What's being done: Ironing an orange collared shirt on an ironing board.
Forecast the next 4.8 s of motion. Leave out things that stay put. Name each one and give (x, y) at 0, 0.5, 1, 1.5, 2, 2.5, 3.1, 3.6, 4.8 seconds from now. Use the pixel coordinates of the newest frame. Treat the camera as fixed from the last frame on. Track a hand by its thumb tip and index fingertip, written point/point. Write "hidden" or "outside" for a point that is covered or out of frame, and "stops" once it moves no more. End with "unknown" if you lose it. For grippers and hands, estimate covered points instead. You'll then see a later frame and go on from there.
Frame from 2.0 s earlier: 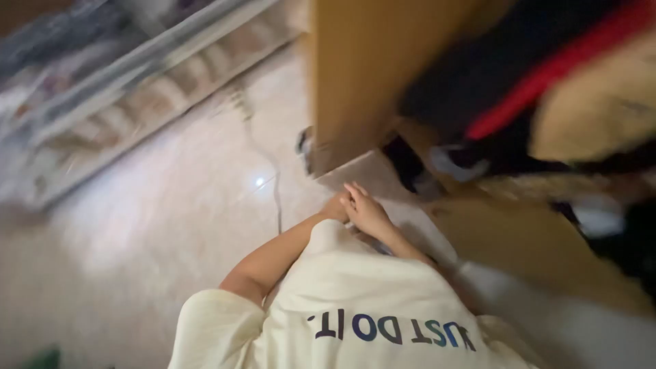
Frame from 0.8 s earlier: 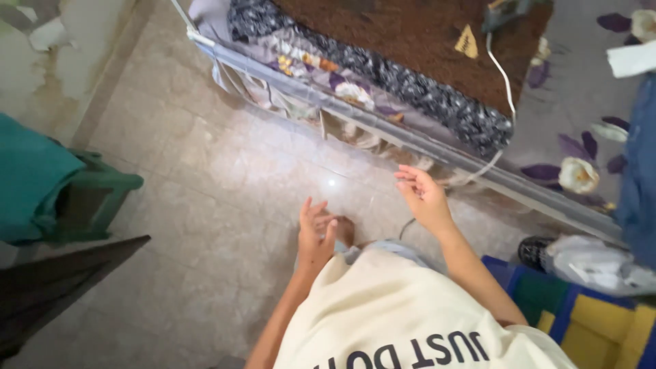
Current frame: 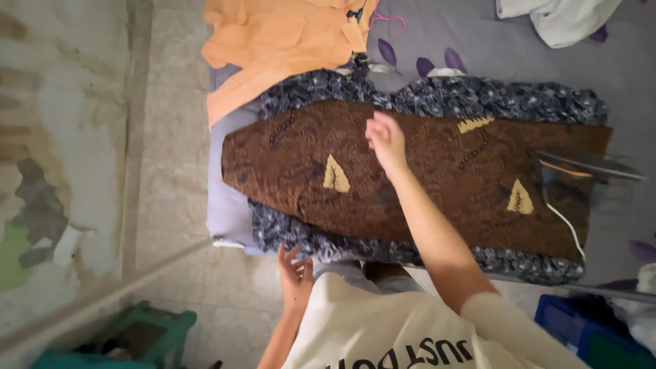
orange collared shirt: (287, 41) outside (122, 191) (223, 280) (221, 288) (222, 293) (225, 290) (225, 304) (240, 307)
pink plastic hanger: (377, 17) (377, 17) (203, 162) (274, 232) (282, 234) (287, 256) (289, 277) (244, 260) hidden
left hand: (309, 262)/(282, 245) (306, 247)/(297, 234) (194, 244)/(125, 250) (233, 323)/(230, 321) (197, 309)/(200, 313) (194, 309)/(193, 316) (211, 304)/(204, 299) (247, 338)/(242, 338) (295, 329)/(271, 338)
right hand: (371, 129)/(375, 114) outside (228, 219)/(223, 223) (301, 233)/(294, 230) (292, 229)/(291, 234) (301, 244)/(302, 249) (305, 261)/(304, 263) (254, 216)/(251, 224) (198, 220)/(195, 234)

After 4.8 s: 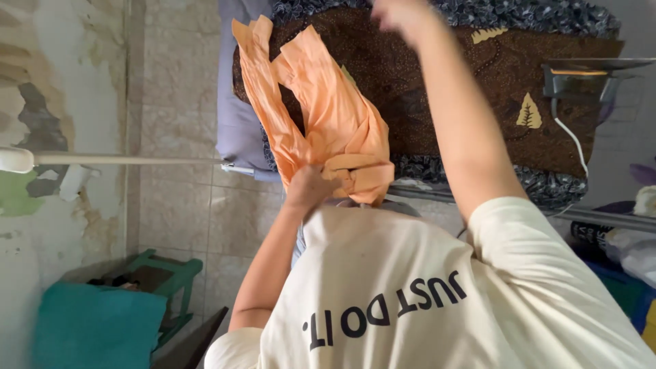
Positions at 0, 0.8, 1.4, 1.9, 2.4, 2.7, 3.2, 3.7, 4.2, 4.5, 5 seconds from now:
orange collared shirt: (328, 118) (416, 84) (506, 272) (413, 120) (421, 111) (420, 104) (417, 109) (412, 109) (412, 111) (411, 110) (403, 112)
gray electric iron: (584, 79) (584, 79) (584, 79) (584, 79) (584, 79) (584, 79) (584, 79) (584, 79) (584, 79) (584, 79) (567, 71)
left hand: (346, 180)/(325, 166) (338, 52)/outside (374, 157)/(390, 127) (409, 28)/(411, 14) (449, 70)/(442, 74) (438, 72)/(431, 74) (438, 77)/(430, 80) (427, 77)/(426, 84) (426, 73)/(425, 84) (402, 59)/(409, 66) (396, 41)/(393, 49)
right hand: outside/(356, 14) (585, 85)/(572, 59) unknown

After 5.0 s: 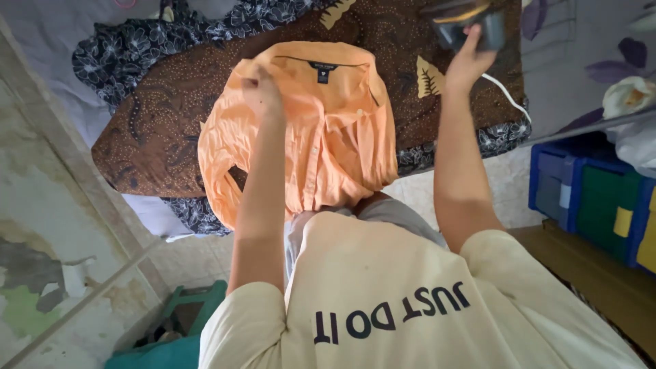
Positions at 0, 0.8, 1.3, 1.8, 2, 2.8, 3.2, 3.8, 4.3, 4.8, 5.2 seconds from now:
orange collared shirt: (308, 133) (307, 132) (306, 130) (289, 126) (287, 121) (296, 123) (297, 132) (319, 141) (309, 129) (306, 136) (307, 142)
gray electric iron: (466, 23) (435, 59) (461, 59) (482, 64) (515, 92) (537, 155) (500, 125) (398, 52) (383, 60) (354, 50) (354, 59)
left hand: (260, 63)/(265, 70) (310, 55)/(303, 24) (316, 20)/(317, 10) (343, 104)/(340, 69) (327, 96)/(323, 76) (396, 76)/(385, 66) (366, 126)/(349, 96) (305, 68)/(305, 84) (290, 23)/(285, 23) (295, 60)/(279, 63) (294, 76)/(283, 90)
right hand: (476, 27)/(488, 22) (426, 59)/(457, 58) (451, 54)/(481, 61) (504, 49)/(513, 63) (550, 84)/(536, 92) (576, 157)/(556, 173) (511, 121)/(519, 119) (386, 53)/(416, 47) (366, 64)/(390, 55) (338, 51)/(362, 41) (342, 67)/(366, 53)

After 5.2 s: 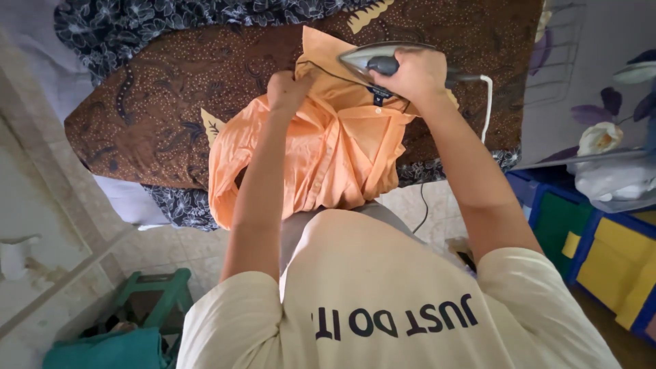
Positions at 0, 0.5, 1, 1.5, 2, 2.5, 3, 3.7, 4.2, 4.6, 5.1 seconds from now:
orange collared shirt: (318, 144) (316, 146) (315, 144) (314, 140) (314, 148) (314, 138) (326, 131) (331, 164) (344, 165) (372, 167) (380, 173)
gray electric iron: (384, 67) (357, 60) (329, 42) (400, 53) (333, 55) (374, 56) (418, 60) (490, 66) stops
left hand: (315, 73)/(299, 86) (312, 78)/(300, 87) (302, 76)/(299, 87) (301, 76)/(298, 84) (301, 82)/(294, 89) (300, 82)/(294, 96) (308, 51)/(297, 64) (390, 123)/(381, 120) (439, 142)/(425, 137) (477, 144)/(461, 139) (471, 142)/(456, 136)
right hand: (372, 74)/(397, 63) (339, 64)/(363, 55) (308, 39)/(335, 32) (383, 62)/(411, 50) (316, 66)/(340, 52) (355, 69)/(384, 56) unknown

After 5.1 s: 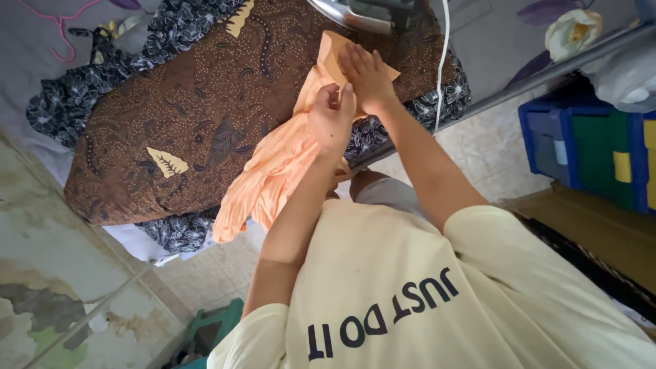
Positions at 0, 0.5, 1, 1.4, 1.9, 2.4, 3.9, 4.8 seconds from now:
orange collared shirt: (292, 149) (288, 139) (280, 139) (279, 131) (271, 125) (266, 116) (255, 127) (262, 118)
gray electric iron: (364, 12) (364, 12) (364, 12) (364, 12) outside (321, 40) (256, 49) outside
left hand: (347, 87)/(339, 88) (253, 102)/(251, 95) (247, 93)/(246, 93) (241, 94)/(238, 87) (257, 88)/(258, 90) (249, 84)/(249, 85) (192, 111)/(188, 109) (215, 116)/(216, 117)
right hand: (347, 95)/(343, 51) (299, 104)/(285, 66) (310, 91)/(298, 62) (309, 47)/(314, 50) outside (298, 67)/(322, 46) (234, 62)/(248, 50) outside

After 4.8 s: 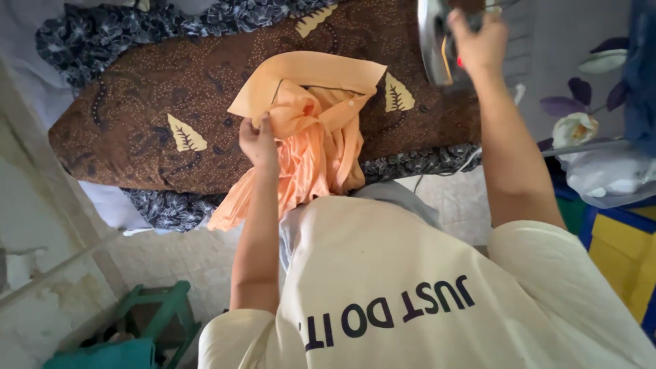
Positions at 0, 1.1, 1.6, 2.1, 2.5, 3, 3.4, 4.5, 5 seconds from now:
orange collared shirt: (308, 128) (300, 159) (284, 177) (280, 209) (276, 210) (257, 204) (195, 208) (156, 216) (119, 237)
gray electric iron: (446, 41) (443, 57) (443, 57) hidden hidden hidden hidden hidden hidden
left hand: (263, 113)/(262, 113) (253, 168)/(259, 171) (195, 202)/(215, 185) (250, 178)/(271, 176) (255, 167)/(277, 166) (205, 173)/(201, 156) (6, 224)/outside outside unknown
right hand: (451, 24)/(465, 27) (371, 95)/(369, 93) (347, 100)/(336, 108) (309, 163)/(307, 175) (308, 193)/(308, 178) (319, 197)/(323, 188) (338, 182)/(337, 179) (398, 117)/(397, 118) (391, 178)/(386, 176)

